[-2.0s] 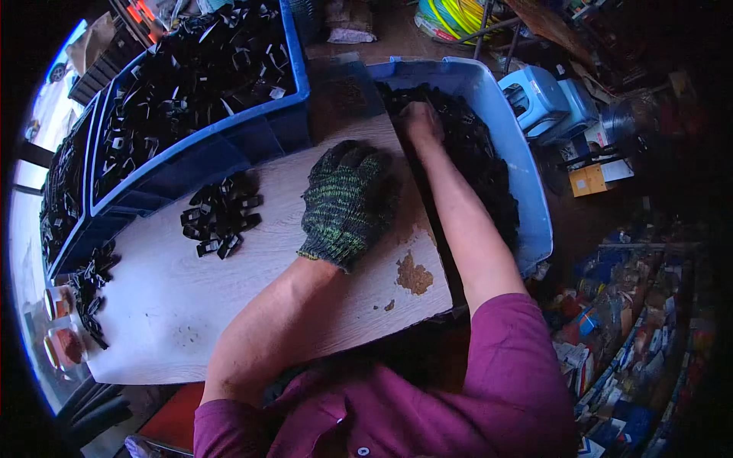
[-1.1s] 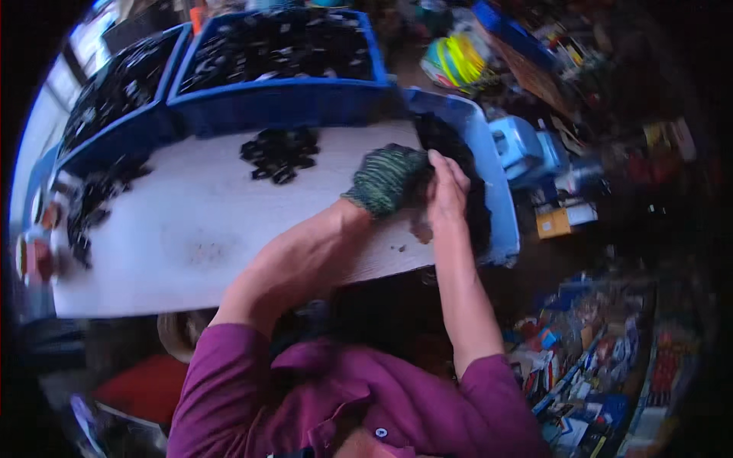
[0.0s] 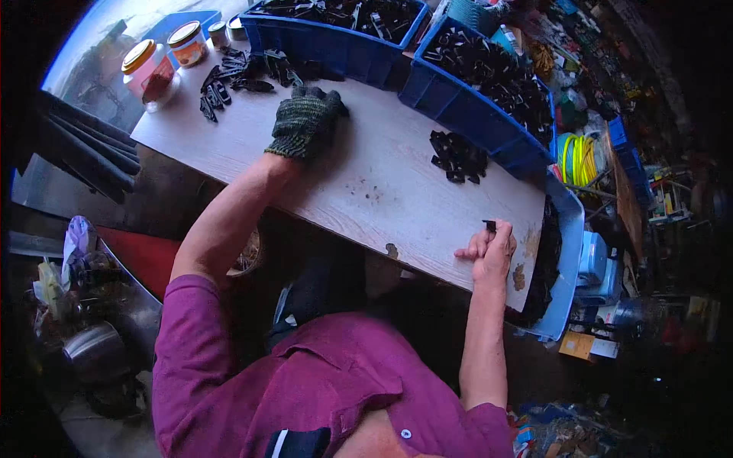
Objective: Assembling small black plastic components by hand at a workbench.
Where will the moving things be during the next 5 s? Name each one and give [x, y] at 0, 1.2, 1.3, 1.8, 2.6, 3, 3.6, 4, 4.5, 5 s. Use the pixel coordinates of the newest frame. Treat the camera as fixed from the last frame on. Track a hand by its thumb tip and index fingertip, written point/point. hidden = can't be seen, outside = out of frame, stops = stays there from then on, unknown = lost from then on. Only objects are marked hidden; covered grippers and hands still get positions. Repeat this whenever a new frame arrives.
long black plastic piece: [341, 110] [351, 123] [360, 149] [356, 138] [474, 227] [472, 229] hidden hidden hidden hidden
left hand: [336, 118]/[334, 103] [344, 131]/[341, 123] [354, 144]/[349, 131] [349, 147]/[351, 135] [464, 225]/[467, 213] [454, 211]/[465, 196] [451, 176]/[450, 166] [468, 204]/[470, 189] [431, 177]/[432, 166] [325, 107]/[331, 96]
right hand: [501, 217]/[487, 242] [501, 217]/[487, 243] [502, 217]/[487, 243] [504, 219]/[486, 241] [491, 227]/[482, 234] [497, 225]/[488, 238] [530, 217]/[525, 217] [474, 204]/[470, 204] [468, 202]/[459, 212] [479, 201]/[469, 215]

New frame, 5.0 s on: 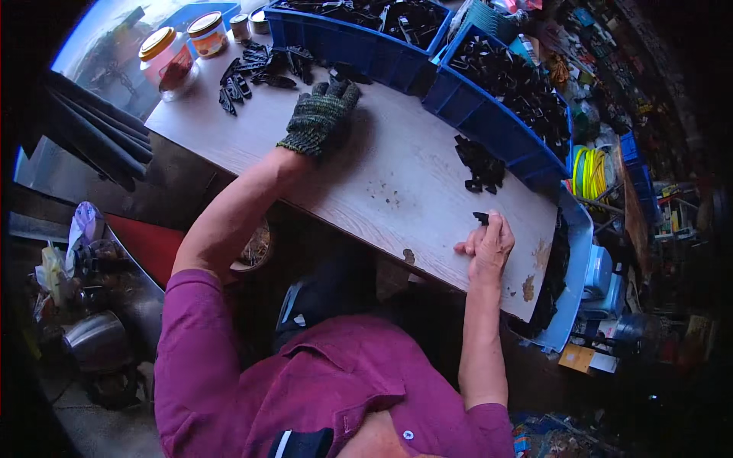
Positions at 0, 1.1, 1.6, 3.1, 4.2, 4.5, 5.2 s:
small black plastic clip: [481, 218] [485, 215] [488, 220] [551, 249] hidden hidden hidden
long black plastic piece: [340, 80] [425, 187] [452, 206] [544, 245] hidden hidden hidden
small black plastic clip: hidden hidden hidden hidden hidden [489, 191] [479, 203]
left hand: [344, 107]/[350, 96] [419, 192]/[423, 181] [434, 208]/[435, 195] [480, 186]/[489, 181] [489, 200]/[492, 178] [486, 209]/[490, 184] [384, 104]/[370, 92]
right hand: [493, 210]/[483, 223] [499, 212]/[488, 225] [502, 215]/[489, 228] [572, 247]/[559, 249] [493, 192]/[485, 194] [492, 196]/[483, 199] [492, 202]/[480, 216]

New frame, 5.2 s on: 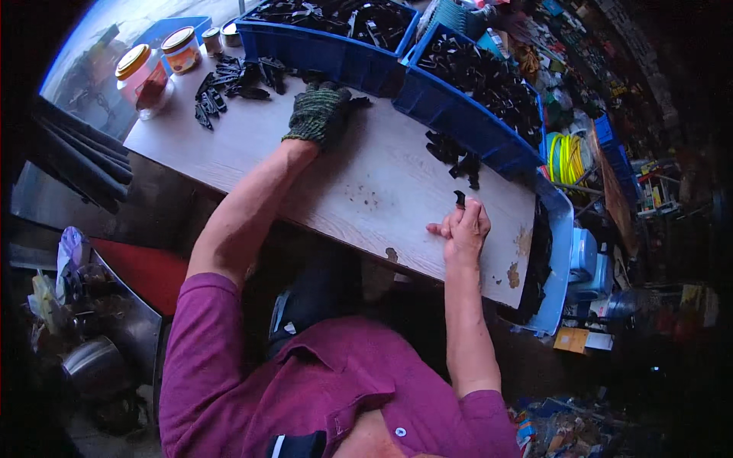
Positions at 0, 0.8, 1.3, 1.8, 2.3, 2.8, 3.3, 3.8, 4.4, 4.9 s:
small black plastic clip: [459, 198] [459, 205] [503, 214] [537, 222] hidden hidden hidden hidden hidden hidden
long black plastic piece: [356, 104] [446, 207] [493, 208] [527, 210] hidden hidden hidden hidden hidden hidden
small black plastic clip: hidden hidden hidden hidden [474, 177] [475, 182] [435, 200] [446, 199] [451, 205] [493, 216]
long black plastic piece: [325, 81] [325, 81] [325, 81] [333, 94] [372, 133] [365, 136] [359, 140] [364, 136] [436, 208] [483, 213]
left hand: [362, 108]/[347, 97] [435, 201]/[438, 197] [463, 210]/[461, 196] [337, 91]/[330, 85] [364, 146]/[370, 131] [389, 163]/[403, 142] [421, 206]/[424, 200] [361, 140]/[352, 130] [424, 201]/[426, 194] [448, 207]/[448, 189]
right hand: [472, 197]/[461, 211] [471, 201]/[464, 215] [477, 209]/[472, 222] [544, 219]/[534, 228] [474, 185]/[484, 180] [468, 189]/[470, 192] [439, 200]/[436, 207] [456, 193]/[449, 207] [461, 201]/[453, 214] [464, 207]/[460, 222]

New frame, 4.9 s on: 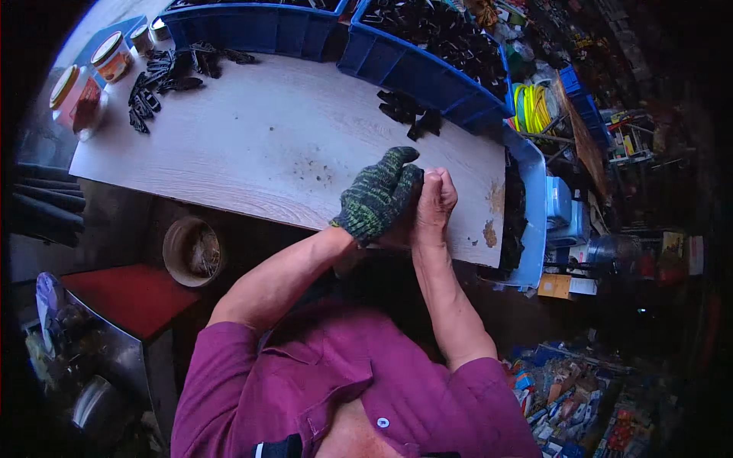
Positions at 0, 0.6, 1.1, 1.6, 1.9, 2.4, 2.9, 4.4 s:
small black plastic clip: [461, 175] [503, 183] hidden hidden hidden hidden hidden hidden
long black plastic piece: [449, 173] [493, 173] hidden hidden hidden hidden hidden hidden
small black plastic clip: hidden hidden [416, 144] [414, 160] [397, 163] [399, 164] [407, 165] [411, 167]
long black plastic piece: hidden [182, 86] [182, 86] [182, 86] [182, 86] [231, 100] [292, 122] [402, 170]
left hand: [409, 171]/[408, 152] [395, 119]/[404, 111] [413, 148]/[411, 137] [402, 173]/[413, 145] [350, 149]/[360, 124] [218, 81]/[224, 66] [287, 129]/[289, 119] [392, 174]/[391, 167]
right hand: [428, 170]/[425, 185] [515, 173]/[499, 178] [420, 150]/[413, 154] [415, 156]/[408, 165] [410, 154]/[402, 169] [411, 156]/[405, 173] [416, 156]/[408, 171] [422, 166]/[417, 180]

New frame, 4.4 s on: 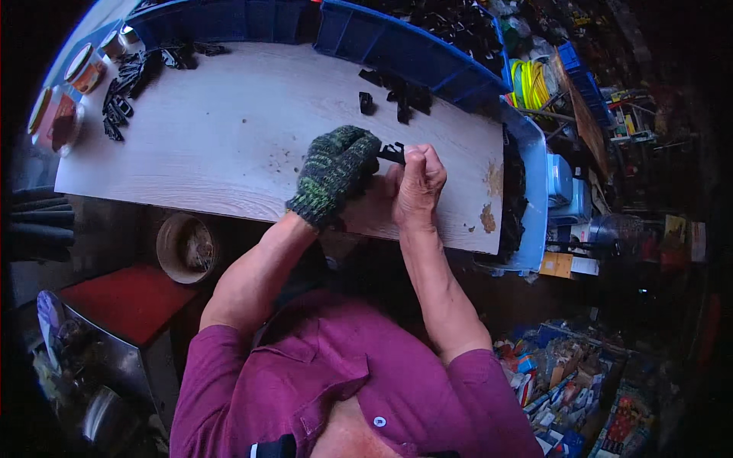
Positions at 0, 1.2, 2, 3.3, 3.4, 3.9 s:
small black plastic clip: [366, 103] [411, 127] [414, 152] stops
long black plastic piece: hidden hidden hidden [172, 119] [171, 119] [196, 120]
left hand: [377, 159]/[377, 151] [413, 122]/[410, 95] [140, 105]/[122, 94] [166, 126]/[157, 131] [169, 127]/[160, 131] [194, 135]/[191, 127]
right hand: [410, 149]/[406, 164] [436, 135]/[423, 134] [430, 142]/[416, 161] [433, 145]/[420, 167] [431, 144]/[419, 166] [427, 142]/[413, 162]

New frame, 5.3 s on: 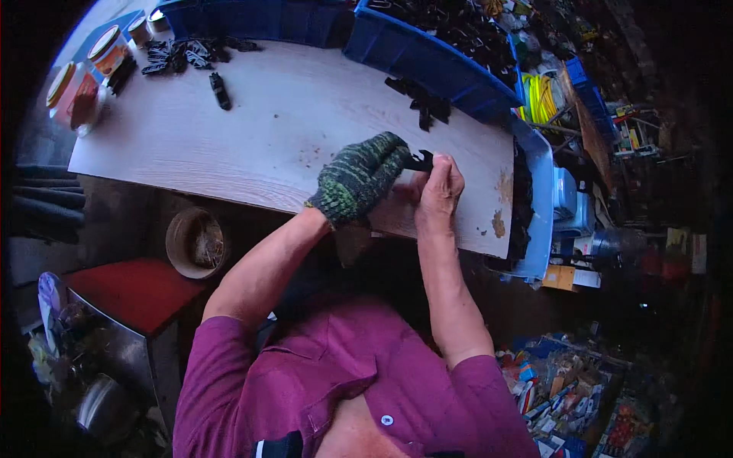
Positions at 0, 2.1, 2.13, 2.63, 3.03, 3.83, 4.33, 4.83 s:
small black plastic clip: hidden [431, 127] [427, 128] [394, 155] [412, 149] [413, 153] [413, 155] [454, 152]
long black plastic piece: [220, 90] [220, 90] [220, 90] [220, 90] [327, 111] [368, 137] [396, 157] [442, 148]
bunch of long black plastic pieces: hidden hidden hidden hidden hidden [209, 49] [197, 48] [243, 58]
left hand: [403, 159]/[400, 152] [361, 143]/[357, 116] [379, 150]/[374, 122] [383, 164]/[382, 140] [318, 125]/[314, 114] [409, 153]/[406, 137] [250, 52]/[253, 30] [278, 87]/[286, 67]
right hand: [438, 155]/[428, 168] [428, 132]/[426, 142] [422, 134]/[421, 144] [403, 140]/[403, 157] [425, 139]/[416, 162] [433, 152]/[427, 164] [427, 146]/[416, 158] [469, 142]/[458, 157]

